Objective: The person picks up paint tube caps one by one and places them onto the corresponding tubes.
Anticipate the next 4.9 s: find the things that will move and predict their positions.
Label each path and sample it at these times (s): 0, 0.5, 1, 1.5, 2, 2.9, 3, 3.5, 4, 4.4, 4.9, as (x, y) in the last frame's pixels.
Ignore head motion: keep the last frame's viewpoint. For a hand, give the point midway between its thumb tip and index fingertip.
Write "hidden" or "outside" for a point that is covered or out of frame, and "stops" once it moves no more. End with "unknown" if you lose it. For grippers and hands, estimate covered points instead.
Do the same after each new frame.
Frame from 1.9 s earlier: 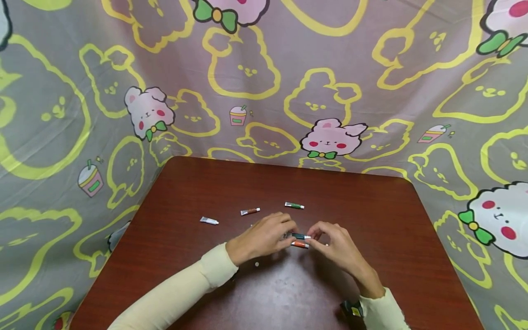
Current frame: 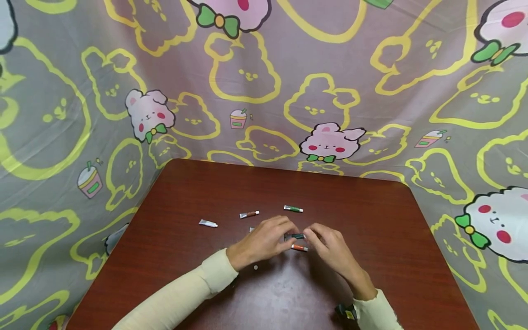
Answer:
dark teal paint tube: (297, 237) (296, 237) (295, 240) (286, 229) (285, 219) (283, 222) stops
small white tube cap: (305, 237) (306, 237) (300, 233) (295, 229) (292, 219) (289, 223) stops
small white tube cap: (256, 267) (256, 267) (256, 267) (256, 267) (256, 267) (256, 267) (256, 267) (255, 267) (258, 262) (273, 246) (290, 232)
left hand: (296, 239) (296, 240) (295, 244) (286, 232) (284, 220) (283, 223) (283, 223) (255, 214) (227, 218) (215, 225) (213, 225)
right hand: (305, 236) (306, 240) (306, 243) (297, 241) (280, 254) (256, 270) (255, 271) (252, 273) (255, 266) (272, 249) (289, 235)

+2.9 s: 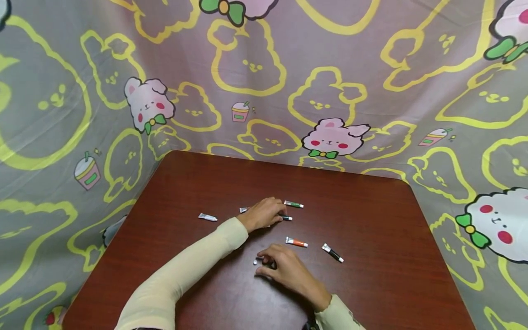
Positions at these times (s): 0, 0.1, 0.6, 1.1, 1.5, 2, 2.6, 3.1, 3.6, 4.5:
small white tube cap: (255, 262) (255, 262) (255, 262) (259, 258) (274, 242) (292, 229) (303, 235) (294, 247) (292, 247) (290, 245)
white paint tube: (207, 217) (207, 217) (208, 218) (209, 218) (210, 218) (214, 217) (254, 235) (279, 246) (284, 247) (285, 248)
left hand: (284, 218) (284, 219) (256, 209) (227, 213) (215, 220) (213, 220) (252, 236) (276, 247) (281, 249) (285, 249)
right hand: (256, 266) (255, 267) (253, 268) (256, 262) (273, 245) (290, 231) (300, 236) (292, 250) stops

